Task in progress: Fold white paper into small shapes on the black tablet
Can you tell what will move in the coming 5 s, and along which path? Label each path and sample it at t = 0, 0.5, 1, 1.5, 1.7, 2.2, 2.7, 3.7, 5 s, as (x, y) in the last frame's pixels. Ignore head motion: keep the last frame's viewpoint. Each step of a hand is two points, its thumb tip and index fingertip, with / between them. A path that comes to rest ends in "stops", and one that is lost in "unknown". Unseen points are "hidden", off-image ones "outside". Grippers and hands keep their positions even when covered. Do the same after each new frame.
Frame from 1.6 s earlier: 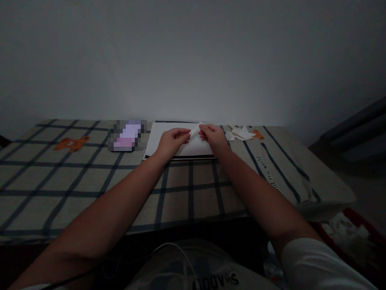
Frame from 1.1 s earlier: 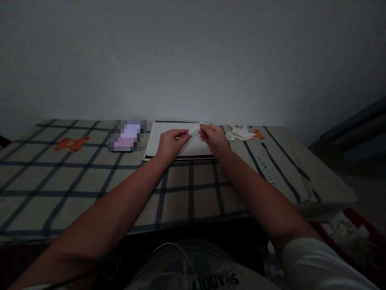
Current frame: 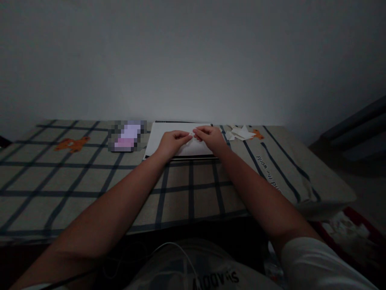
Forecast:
right hand: (193, 130)/(193, 133) (195, 128)/(197, 130) (198, 127)/(200, 129) (200, 127)/(201, 128) (199, 127)/(201, 127) (195, 131)/(195, 131) (192, 132)/(192, 133) (194, 129)/(195, 133) (192, 134)/(192, 136)

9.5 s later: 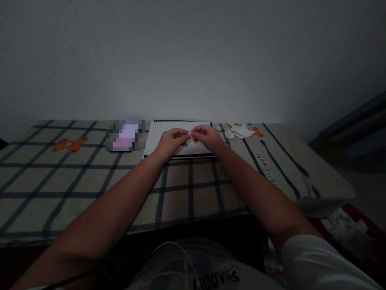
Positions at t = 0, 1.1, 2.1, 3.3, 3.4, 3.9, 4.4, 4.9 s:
small folded white paper: (189, 135) (189, 135) (219, 130) (219, 134) (219, 134) hidden hidden hidden
large white paper sheet: (180, 137) (180, 137) (180, 137) (180, 137) (181, 137) (182, 128) (184, 121) (185, 122)
left hand: (194, 136)/(190, 136) (189, 134)/(185, 136) (190, 143)/(192, 141) (190, 154)/(191, 147) (189, 153)/(190, 147) (179, 135)/(178, 138) (155, 119)/(152, 113) (152, 117)/(143, 109)
right hand: (188, 134)/(191, 134) (190, 136)/(190, 132) (223, 128)/(219, 130) (196, 154)/(192, 146) (196, 152)/(193, 148) (203, 127)/(200, 129) (217, 114)/(216, 116) (221, 112)/(222, 114)

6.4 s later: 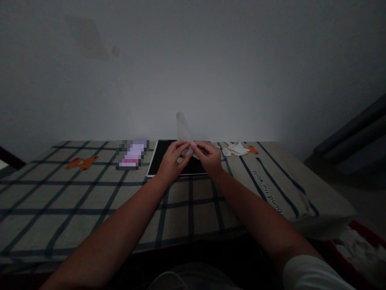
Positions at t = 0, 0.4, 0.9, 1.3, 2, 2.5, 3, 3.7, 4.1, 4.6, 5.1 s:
large white paper sheet: (184, 131) (190, 135) (193, 157) (194, 165) (189, 165) (194, 164) stops
left hand: (190, 155)/(192, 145) (189, 157)/(195, 145) (173, 139)/(183, 143) (175, 139)/(181, 144) (179, 145)/(178, 148) (179, 148)/(178, 149) (180, 150)/(176, 150) (180, 150)/(176, 150) (177, 145)/(176, 148) stops
right hand: (193, 147)/(191, 145) (204, 137)/(203, 137) (208, 134)/(207, 134) (203, 141)/(203, 139) (202, 143)/(202, 140) stops

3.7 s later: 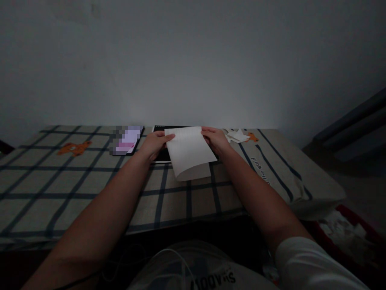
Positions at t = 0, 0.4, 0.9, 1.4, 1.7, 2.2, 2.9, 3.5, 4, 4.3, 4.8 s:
large white paper sheet: (189, 151) (191, 150) (192, 148) (191, 149) (191, 149) (193, 149) (190, 149) (191, 145) (185, 140) (185, 139) (188, 136)
left hand: (176, 136)/(172, 136) (174, 131)/(172, 134) (174, 129)/(173, 132) (175, 131)/(172, 134) (173, 130)/(171, 132) (173, 130)/(171, 132) (168, 130)/(168, 131) (174, 134)/(172, 136) (167, 130)/(167, 131) (167, 130)/(166, 132) (172, 132)/(172, 134)
right hand: (200, 133)/(198, 128) (200, 132)/(199, 128) (201, 131)/(199, 127) (200, 131)/(198, 128) (200, 131)/(198, 127) (202, 130)/(199, 126) (201, 131)/(198, 127) (204, 128)/(203, 123) (201, 125)/(199, 129) (198, 132)/(200, 134) (202, 129)/(203, 132)

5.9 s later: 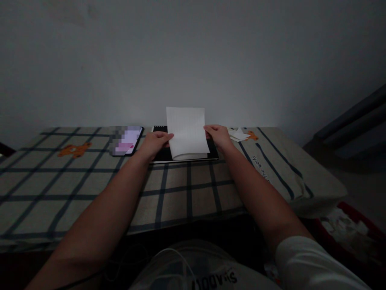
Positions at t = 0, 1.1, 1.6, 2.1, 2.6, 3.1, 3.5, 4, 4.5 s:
large white paper sheet: (188, 132) (185, 126) (188, 125) (183, 120) (186, 118) (183, 115) (187, 115) (187, 112) (185, 123)
left hand: (174, 135)/(172, 138) (172, 135)/(171, 137) (176, 136)/(175, 139) (171, 133)/(168, 138) (175, 135)/(169, 139) (172, 134)/(169, 136) (175, 137)/(174, 139) (173, 135)/(171, 137) (166, 135)/(167, 136)

